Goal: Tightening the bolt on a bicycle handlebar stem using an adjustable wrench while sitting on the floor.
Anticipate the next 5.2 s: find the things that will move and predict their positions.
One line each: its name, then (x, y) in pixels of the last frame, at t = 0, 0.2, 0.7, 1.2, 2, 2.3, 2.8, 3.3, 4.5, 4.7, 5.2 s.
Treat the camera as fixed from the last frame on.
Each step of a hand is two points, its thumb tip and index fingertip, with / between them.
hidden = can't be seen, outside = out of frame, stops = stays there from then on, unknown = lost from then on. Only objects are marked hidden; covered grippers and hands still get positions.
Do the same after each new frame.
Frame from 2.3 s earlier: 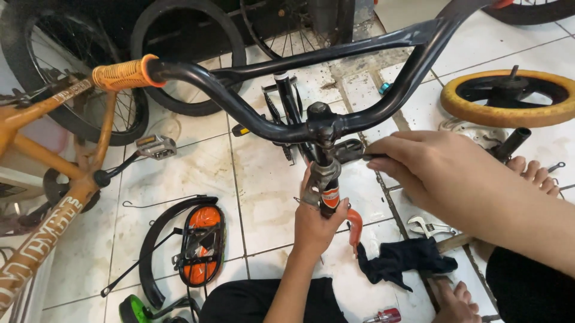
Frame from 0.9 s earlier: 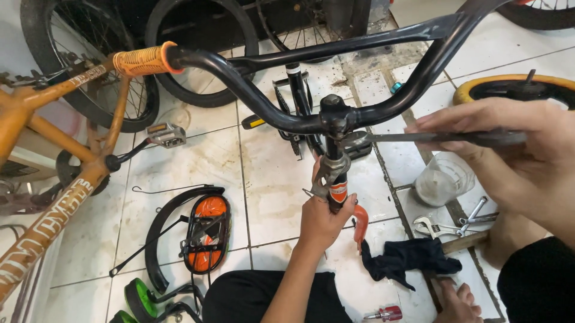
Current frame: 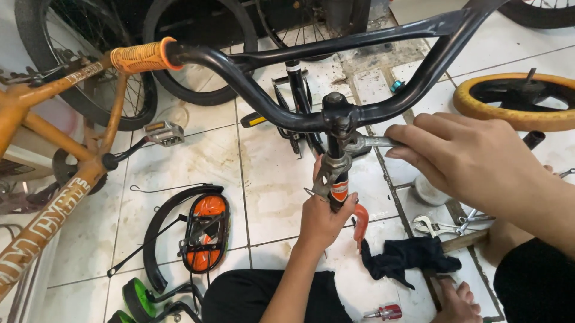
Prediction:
open-end wrench with black handle: (388, 142) (388, 142) (385, 140) (385, 157) (413, 158) (419, 168) (483, 217) (465, 213) (477, 197) stops
left hand: (355, 196)/(321, 156) (355, 195)/(325, 156) (356, 196)/(328, 158) (358, 196)/(329, 158) (359, 198)/(333, 163) (358, 200)/(343, 181) (351, 195)/(333, 182) (346, 195)/(334, 184) (358, 193)/(332, 178) (357, 195)/(324, 169) (355, 194)/(330, 176)
right hand: (395, 155)/(397, 137) (395, 154)/(391, 137) (392, 148)/(398, 141) (392, 179)/(389, 148) (411, 175)/(406, 150) (417, 183)/(412, 162) (481, 223)/(489, 227) (468, 213)/(468, 212) (450, 255)/(447, 224) (452, 253)/(449, 221) (440, 236)/(439, 222)

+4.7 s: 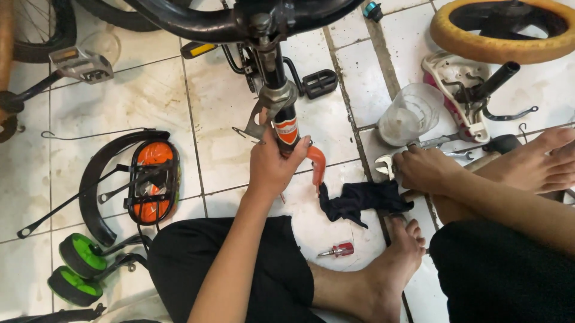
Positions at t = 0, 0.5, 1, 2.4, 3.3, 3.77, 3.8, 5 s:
large silver adjustable wrench: (406, 164) (410, 165) (408, 167) (391, 97) (362, 134) (363, 148) (364, 148) (325, 184)
left hand: (310, 139)/(274, 110) (307, 139)/(281, 117) (306, 136)/(288, 133) (302, 139)/(264, 92) (308, 139)/(294, 115) (309, 137)/(296, 127) (309, 137)/(295, 123) (297, 158)/(303, 140)
right hand: (409, 196)/(410, 164) (399, 180)/(400, 166) (396, 191)/(390, 170) (348, 81)/(363, 133) (324, 85)/(357, 137) (311, 83)/(324, 153) (311, 81)/(325, 153) (285, 85)/(251, 139)

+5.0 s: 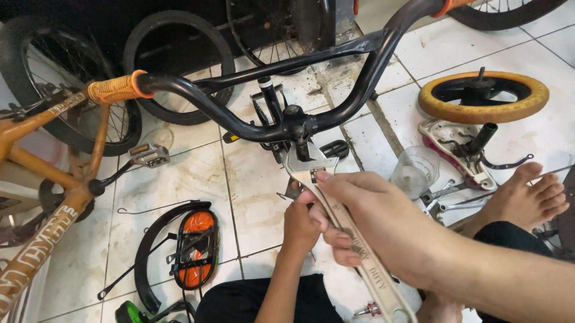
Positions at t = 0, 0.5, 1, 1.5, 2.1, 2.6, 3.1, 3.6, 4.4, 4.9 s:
large silver adjustable wrench: (349, 231) (334, 235) (341, 235) (346, 236) (361, 229) (361, 229) (363, 233) (358, 198) (388, 175) (399, 164)
left hand: (323, 218)/(326, 203) (322, 199)/(319, 201) (328, 205)/(324, 207) (316, 294)/(306, 232) (352, 240)/(345, 177) (354, 232)/(330, 164) (284, 202)/(291, 201) (317, 192)/(300, 179) (320, 209)/(294, 174) (333, 213)/(304, 186)
right hand: (316, 171)/(297, 205) (309, 176)/(297, 204) (312, 180)/(288, 201) (330, 205)/(300, 208) (334, 208)/(349, 213) (344, 207)/(346, 216) (328, 178)/(309, 209) (325, 185)/(348, 225) (350, 180)/(356, 173) (361, 174)/(368, 159)

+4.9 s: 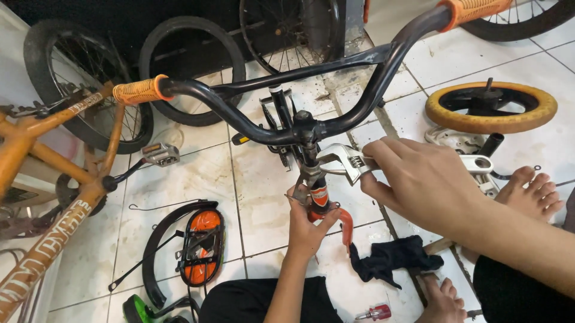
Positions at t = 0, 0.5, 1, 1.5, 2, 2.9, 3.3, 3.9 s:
large silver adjustable wrench: (404, 164) (401, 168) (401, 167) (401, 162) (389, 155) (396, 148) (394, 166) (408, 210)
left hand: (339, 211)/(312, 184) (343, 213)/(318, 187) (345, 214)/(316, 187) (347, 215)/(320, 190) (334, 201)/(315, 194) (337, 201)/(319, 194) (337, 200)/(319, 193) (338, 201)/(322, 189)
right hand: (367, 173)/(374, 158) (354, 175)/(381, 168) (355, 168)/(377, 162) (358, 167)/(378, 155) (354, 156)/(362, 151) (355, 159)/(363, 146) (360, 167)/(365, 182) (364, 185)/(386, 201)

